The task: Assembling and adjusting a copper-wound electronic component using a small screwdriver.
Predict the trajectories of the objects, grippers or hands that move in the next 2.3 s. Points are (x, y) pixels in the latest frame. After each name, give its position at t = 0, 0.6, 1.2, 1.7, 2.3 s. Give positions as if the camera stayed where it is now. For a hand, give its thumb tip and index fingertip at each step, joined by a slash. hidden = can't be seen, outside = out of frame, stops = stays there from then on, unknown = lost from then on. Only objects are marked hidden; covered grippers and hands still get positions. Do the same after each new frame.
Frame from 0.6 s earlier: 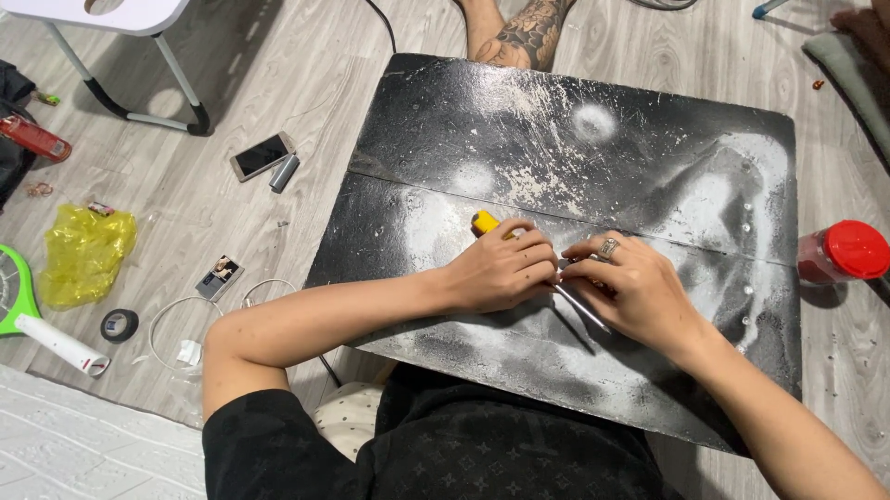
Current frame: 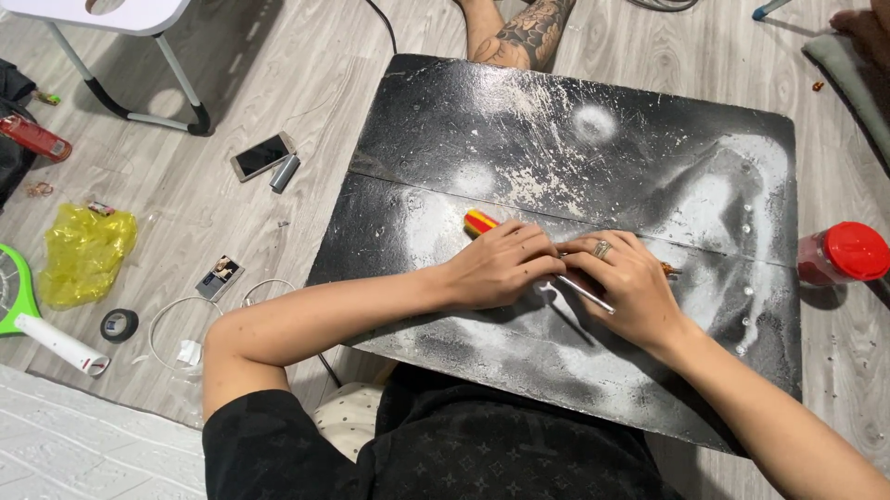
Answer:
left hand: (557, 273)/(557, 265) (557, 275)/(555, 269) (554, 284)/(552, 271) (552, 278)/(547, 269) (551, 262)/(541, 253)
right hand: (566, 272)/(565, 265) (563, 268)/(566, 264) (566, 270)/(565, 251) (572, 265)/(572, 238) (580, 274)/(582, 239)

